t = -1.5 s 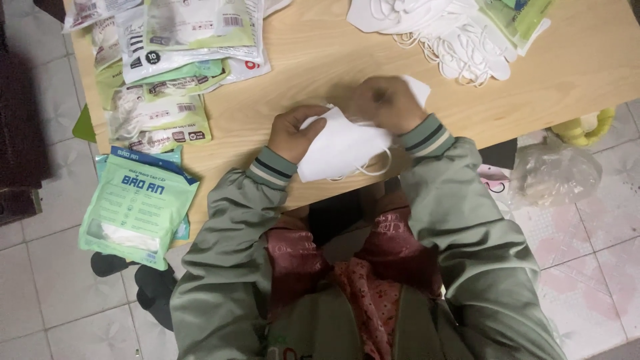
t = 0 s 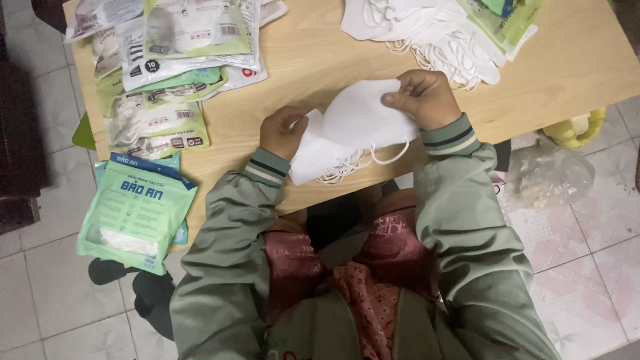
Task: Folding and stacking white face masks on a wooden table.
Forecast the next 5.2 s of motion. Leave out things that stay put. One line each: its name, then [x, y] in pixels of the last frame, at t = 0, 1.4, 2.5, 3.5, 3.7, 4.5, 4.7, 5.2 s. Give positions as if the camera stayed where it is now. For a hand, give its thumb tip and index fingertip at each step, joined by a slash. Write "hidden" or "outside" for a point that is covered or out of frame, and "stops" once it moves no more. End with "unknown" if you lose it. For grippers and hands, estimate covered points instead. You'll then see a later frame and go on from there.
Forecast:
bunch of folded white masks: [320, 152] [321, 150] [270, 102] [320, 144] [321, 147] [312, 156] [314, 156] [325, 154]
small stack of white masks: hidden hidden [348, 134] [383, 99] [375, 100] [374, 107] stops
white face mask: [368, 115] [338, 146] hidden hidden hidden hidden hidden hidden
white face mask: hidden hidden hidden hidden hidden [357, 114] [331, 151] hidden
left hand: [304, 123]/[305, 114] [316, 117]/[321, 111] [236, 108]/[234, 92] [297, 128]/[294, 115] [297, 131]/[295, 118] [294, 134]/[292, 115] [292, 130]/[294, 117] [299, 140]/[299, 120]
right hand: [386, 98]/[393, 90] [329, 126]/[327, 104] [316, 153]/[301, 140] [368, 103]/[381, 61] [370, 106]/[389, 54] [377, 102]/[381, 103] [341, 138]/[344, 131] [368, 99]/[367, 97]

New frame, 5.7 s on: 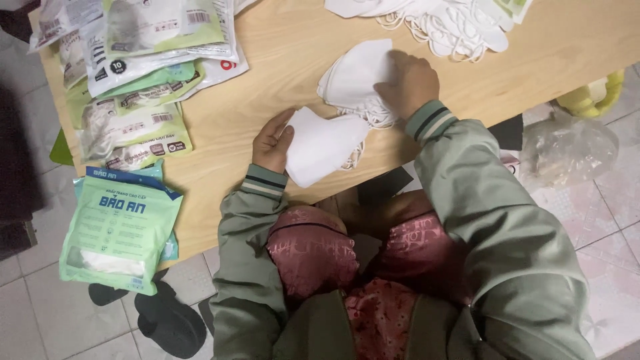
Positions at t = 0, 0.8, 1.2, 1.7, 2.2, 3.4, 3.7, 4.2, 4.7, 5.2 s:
white face mask: [360, 72] [322, 141] hidden hidden hidden hidden hidden hidden hidden hidden
white face mask: hidden hidden hidden [362, 76] [355, 62] hidden hidden hidden hidden hidden
white face mask: hidden hidden hidden hidden hidden [363, 73] [337, 94] [317, 137] hidden hidden
right hand: [383, 88]/[391, 54] [333, 131]/[336, 125] [383, 90]/[399, 61] [386, 88]/[398, 59] [389, 61]/[391, 53] [393, 77]/[398, 63] [369, 87]/[367, 81] [331, 126]/[329, 117] [384, 93]/[397, 67] [385, 92]/[397, 67]

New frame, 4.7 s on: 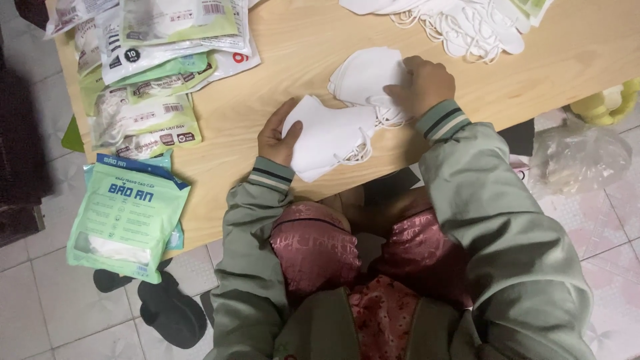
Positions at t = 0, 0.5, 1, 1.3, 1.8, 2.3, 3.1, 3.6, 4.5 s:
bunch of folded white masks: [325, 137] [327, 137] [325, 136] [325, 136] [327, 136] [314, 135] [306, 124] [308, 130] [294, 135]
white face mask: hidden hidden hidden [371, 70] [382, 35] [319, 130] hidden hidden hidden
left hand: [300, 126]/[292, 103] [301, 125]/[299, 109] [300, 124]/[298, 109] [300, 124]/[298, 109] [299, 125]/[298, 110] [286, 117]/[287, 110] [279, 115]/[278, 106] [281, 118]/[280, 108] [267, 124]/[266, 115]
right hand: [392, 91]/[407, 66] [394, 91]/[407, 65] [395, 92]/[408, 66] [407, 83]/[409, 77] [422, 44]/[425, 42] [338, 102]/[338, 97] [430, 103]/[429, 87] [433, 123]/[431, 115] [448, 144]/[444, 126]

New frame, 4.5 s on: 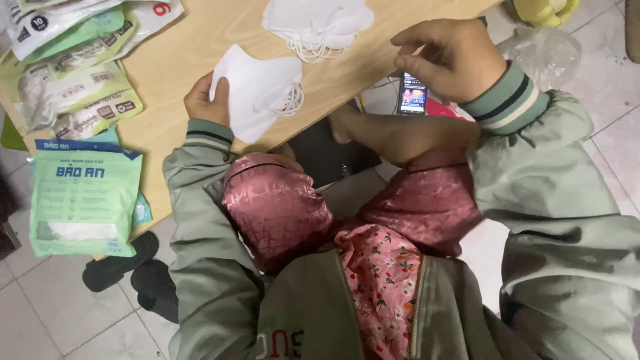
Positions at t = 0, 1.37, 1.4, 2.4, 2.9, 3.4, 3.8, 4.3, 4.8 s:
bunch of folded white masks: [255, 92] [253, 84] [252, 84] [250, 90] [269, 98] [257, 94] [253, 89] [236, 67] [223, 65]
white face mask: hidden hidden hidden [280, 9] [296, 14] [258, 84] hidden hidden hidden
left hand: [223, 82]/[220, 73] [220, 75]/[215, 68] [221, 73]/[216, 68] [221, 81]/[218, 76] [230, 76]/[234, 75] [215, 79]/[227, 82] [214, 79]/[223, 79] [201, 61]/[198, 42] [186, 56]/[187, 48]
right hand: [406, 62]/[400, 43] [303, 5]/outside [300, 4]/outside outside outside [271, 55]/[267, 54] [264, 42]/[259, 36] [309, 37]/outside [303, 24]/outside

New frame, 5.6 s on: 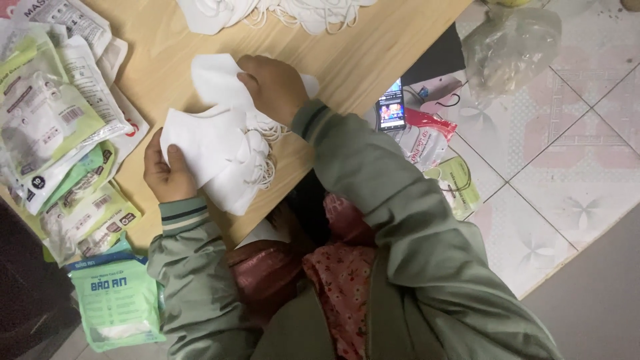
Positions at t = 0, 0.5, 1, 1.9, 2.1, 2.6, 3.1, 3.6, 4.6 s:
bunch of folded white masks: [205, 145] [229, 149] [232, 154] [212, 149] [214, 150] [214, 156] [223, 161] [219, 144] [220, 146]
white face mask: [222, 82] [226, 136] [229, 144] hidden hidden hidden hidden hidden hidden
white face mask: hidden hidden hidden hidden [248, 82] [199, 109] [217, 150] hidden hidden
left hand: [173, 149]/[162, 133] [187, 145]/[187, 130] [197, 147]/[202, 134] [172, 151]/[173, 141] [175, 150]/[172, 136] [173, 151]/[170, 141] [195, 146]/[188, 137] [184, 145]/[173, 128] [185, 146]/[175, 130]
right hand: [243, 76]/[243, 69] [244, 119]/[258, 124] [239, 131]/[250, 132] [271, 89]/[264, 67] [273, 86]/[260, 51] [226, 110]/[205, 62] [231, 138]/[201, 100] [269, 92]/[275, 55] [268, 80]/[267, 69]

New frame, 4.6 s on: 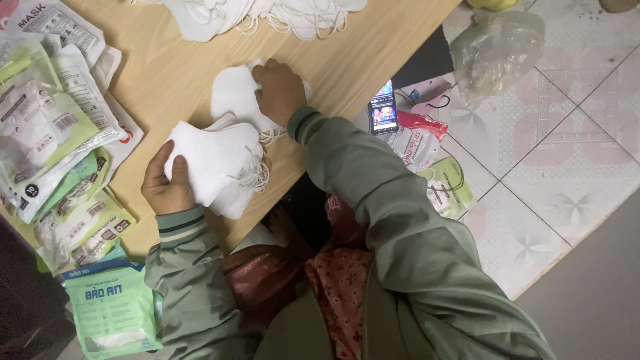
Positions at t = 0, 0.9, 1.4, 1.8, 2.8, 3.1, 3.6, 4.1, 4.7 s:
bunch of folded white masks: [215, 160] [214, 167] [219, 169] [211, 160] [207, 165] [207, 173] [216, 175] [244, 171] [234, 179]
white face mask: [238, 94] [212, 138] [216, 163] hidden hidden hidden hidden hidden hidden
white face mask: hidden hidden hidden [241, 91] [192, 95] [193, 166] [213, 172] hidden hidden
white face mask: hidden hidden hidden hidden hidden hidden hidden [258, 96] [240, 49]
left hand: [180, 161]/[170, 146] [177, 162]/[169, 150] [182, 158]/[179, 152] [177, 160]/[171, 152] [169, 165]/[165, 152] [143, 166]/[156, 161] [174, 163]/[178, 161] [206, 162]/[210, 163] [193, 173]/[194, 168]
right hand: [262, 91]/[260, 80] [230, 104]/[228, 103] [215, 134]/[210, 130] [264, 102]/[265, 71] [219, 88]/[215, 79] [210, 144]/[202, 135] [212, 142]/[214, 137] [284, 95]/[288, 71] [272, 57]/[270, 50]

